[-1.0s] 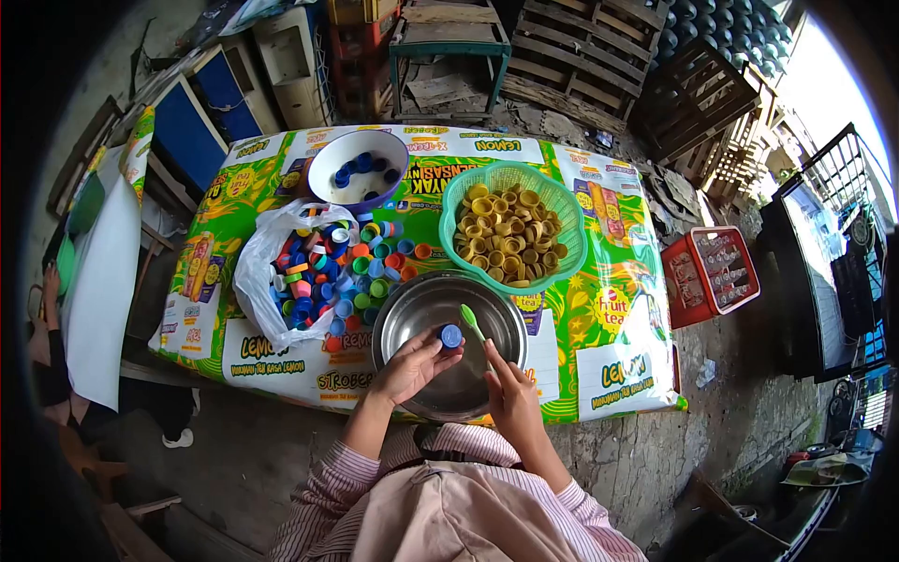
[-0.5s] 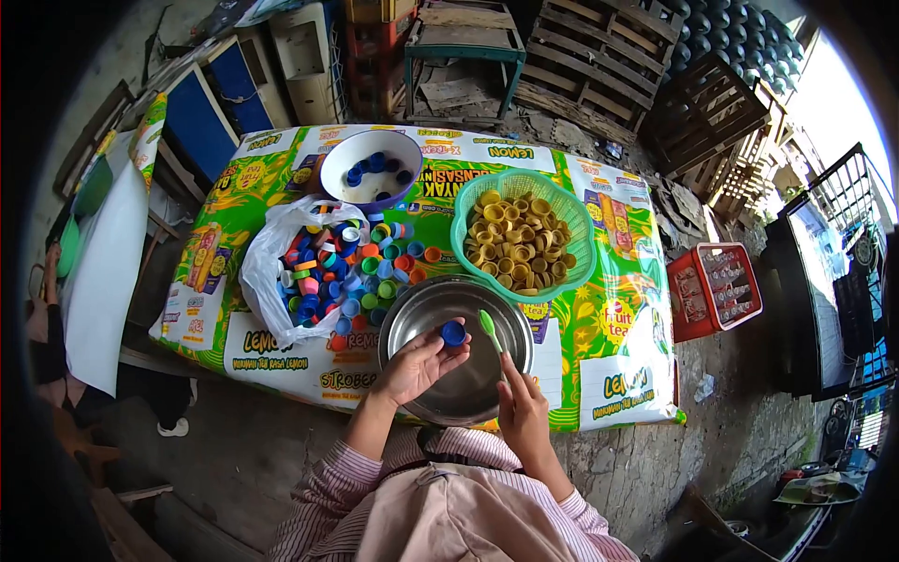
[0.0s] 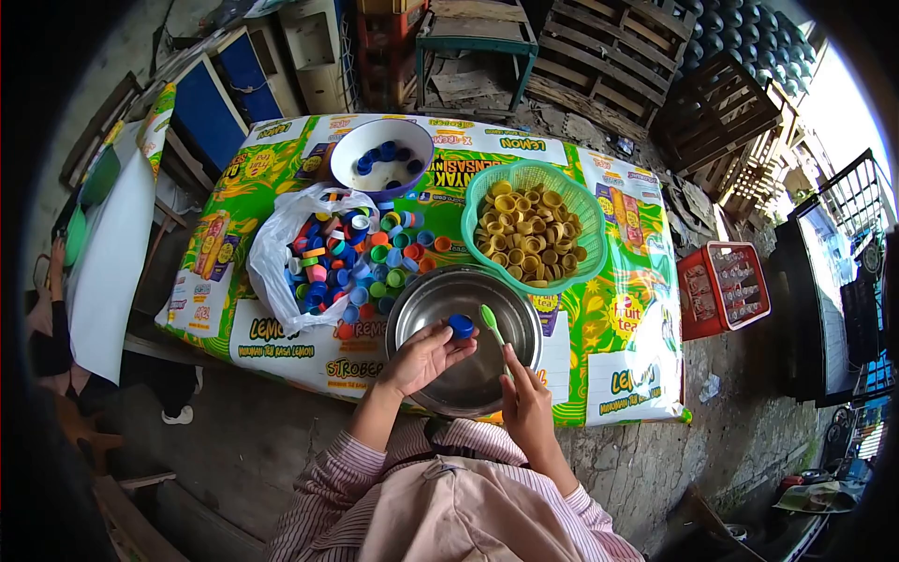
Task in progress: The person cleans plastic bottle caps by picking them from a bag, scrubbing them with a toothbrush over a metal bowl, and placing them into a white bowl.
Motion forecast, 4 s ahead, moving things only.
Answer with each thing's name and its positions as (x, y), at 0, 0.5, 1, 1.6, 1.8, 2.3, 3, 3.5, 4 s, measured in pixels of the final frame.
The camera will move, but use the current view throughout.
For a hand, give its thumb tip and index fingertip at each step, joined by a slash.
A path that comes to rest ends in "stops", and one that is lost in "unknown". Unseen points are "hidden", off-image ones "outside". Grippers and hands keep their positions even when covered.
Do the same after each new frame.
green and white toothbrush: (499, 337) (497, 341) (495, 342) (503, 346) (510, 341) (489, 350) (482, 347) (468, 355) (474, 355)
left hand: (446, 331)/(465, 320) (439, 326)/(465, 321) (453, 337)/(462, 313) (469, 358)/(462, 328) (466, 353)/(464, 322) (461, 345)/(461, 309) (444, 318)/(458, 341) (447, 310)/(441, 346) (456, 313)/(439, 349)
right hand: (501, 383)/(504, 348) (502, 387)/(506, 352) (498, 389)/(501, 355) (505, 392)/(510, 354) (510, 386)/(514, 351) (503, 390)/(503, 355) (510, 383)/(495, 350) (485, 390)/(480, 356) (510, 392)/(482, 361)

